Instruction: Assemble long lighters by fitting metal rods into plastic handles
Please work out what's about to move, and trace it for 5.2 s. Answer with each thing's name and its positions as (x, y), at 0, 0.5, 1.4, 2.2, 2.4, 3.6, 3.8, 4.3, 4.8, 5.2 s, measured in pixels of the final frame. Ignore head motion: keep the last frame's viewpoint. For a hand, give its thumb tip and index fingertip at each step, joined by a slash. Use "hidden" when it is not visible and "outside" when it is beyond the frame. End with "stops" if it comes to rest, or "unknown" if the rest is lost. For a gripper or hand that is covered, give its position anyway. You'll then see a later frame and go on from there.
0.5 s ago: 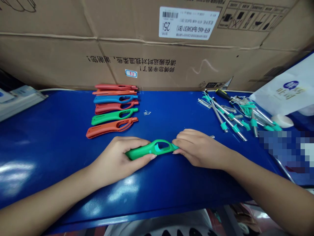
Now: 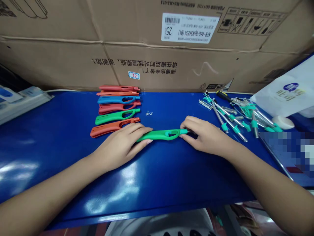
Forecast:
black and yellow screwdriver: (222, 95) (222, 95) (222, 95) (222, 95) (223, 86) (260, 80) (262, 73) (254, 70) (176, 106) (172, 111)
left hand: (151, 143)/(153, 132) (149, 143)/(151, 133) (150, 144)/(154, 134) (149, 144)/(156, 136) (149, 144)/(155, 137) (150, 146)/(156, 137) stops
right hand: (181, 135)/(183, 134) (184, 135)/(186, 134) (234, 110)/(237, 109) (218, 94)/(222, 89) (218, 89)/(222, 84) (236, 89)/(241, 86) (230, 84)/(233, 82) (222, 83)/(227, 80) (174, 105)/(175, 105) (174, 109)/(174, 110)

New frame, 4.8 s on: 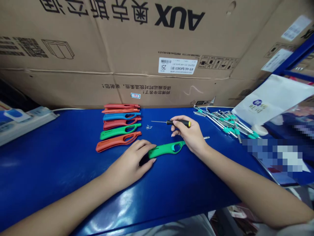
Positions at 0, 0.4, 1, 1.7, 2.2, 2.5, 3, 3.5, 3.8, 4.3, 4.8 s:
green long lighter with metal rod: (171, 148) (170, 148) (170, 149) (171, 148) (171, 148) (172, 148) (176, 153) (175, 154) (175, 154) (174, 154) (173, 155)
black and yellow screwdriver: (176, 123) (173, 125) (173, 126) (174, 125) (174, 126) (180, 122) (176, 132) (171, 133) (170, 134) (170, 138) (174, 143)
small silver screw: hidden hidden hidden hidden hidden (155, 135) (156, 152) (157, 152) (157, 152) (158, 158) hidden
left hand: (153, 158)/(159, 148) (153, 158)/(159, 148) (153, 157)/(159, 148) (152, 157)/(158, 148) (153, 157)/(158, 148) (156, 160)/(160, 150) (162, 161)/(162, 152) (157, 155)/(159, 156) (157, 155)/(159, 156) (161, 161)/(163, 162) (162, 169)/(164, 153)
right hand: (172, 120)/(172, 119) (171, 123)/(171, 123) (172, 124)/(173, 124) (174, 123)/(175, 123) (175, 121)/(177, 120) (184, 115)/(190, 110) (182, 122)/(192, 115) (184, 122)/(191, 116) (183, 123)/(190, 116) (177, 139)/(184, 119) (173, 153)/(186, 129)

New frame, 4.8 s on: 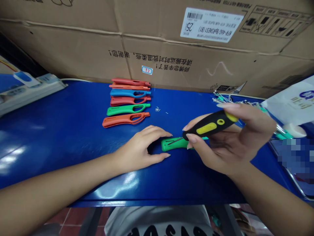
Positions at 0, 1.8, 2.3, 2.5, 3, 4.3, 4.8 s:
black and yellow screwdriver: (202, 128) (200, 130) (196, 131) (195, 132) (190, 130) (194, 132) (194, 131)
left hand: (168, 155)/(173, 139) (169, 153)/(172, 142) (168, 154)/(172, 141) (168, 152)/(172, 140) (168, 152)/(173, 140) (168, 155)/(177, 143) (169, 157)/(176, 145)
right hand: (186, 140)/(216, 112) (184, 138)/(194, 115) (183, 141)/(210, 108) (182, 141)/(207, 109) (184, 143)/(205, 115) (190, 138)/(200, 109) (206, 138)/(206, 102)

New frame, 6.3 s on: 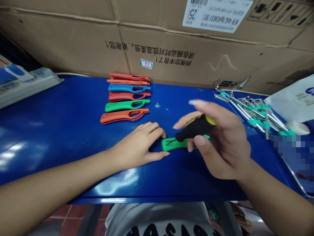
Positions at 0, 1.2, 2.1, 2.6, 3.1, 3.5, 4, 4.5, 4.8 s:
black and yellow screwdriver: hidden (189, 132) (195, 132) (191, 131) (194, 134) (190, 130) (190, 130) (192, 132) (189, 134)

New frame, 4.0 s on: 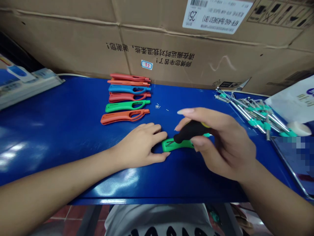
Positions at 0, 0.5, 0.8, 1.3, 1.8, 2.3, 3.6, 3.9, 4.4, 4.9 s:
green long lighter with metal rod: (183, 144) (183, 144) (179, 144) (183, 143) (182, 144) (180, 144) (182, 141) (182, 140) (178, 141) (177, 137)
black and yellow screwdriver: (189, 131) (191, 133) (189, 135) (188, 128) (190, 134) (190, 133) (218, 94) (206, 111) (248, 126) (253, 125)
left hand: (169, 153)/(163, 144) (169, 153)/(163, 144) (169, 153)/(164, 145) (169, 153)/(166, 144) (168, 153)/(165, 144) (169, 153)/(163, 145) (160, 148)/(157, 141) (165, 147)/(169, 137) (164, 147)/(168, 137) (165, 144)/(167, 136)
right hand: (191, 140)/(182, 111) (187, 144)/(184, 114) (184, 142)/(176, 120) (188, 140)/(181, 111) (193, 141)/(182, 116) (188, 140)/(179, 121) (224, 86)/(239, 91) (206, 112)/(204, 103) (246, 129)/(241, 125) (250, 123)/(241, 116)

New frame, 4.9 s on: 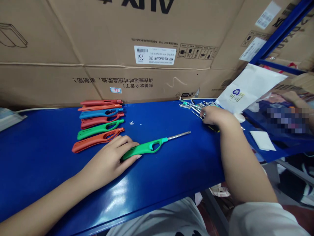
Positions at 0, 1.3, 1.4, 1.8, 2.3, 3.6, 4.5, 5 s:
green long lighter with metal rod: (149, 147) (150, 106) stops
orange plastic lighter handle: (98, 140) (98, 140) (98, 140) (98, 140) (104, 138) (145, 145) (147, 143) (149, 142)
right hand: (206, 122)/(200, 118) (159, 136)/(163, 136) (159, 135)/(163, 135) (159, 136)/(163, 136) (158, 134)/(165, 136) (166, 147)/(166, 145) (162, 140)/(166, 137) (163, 137)/(165, 136)

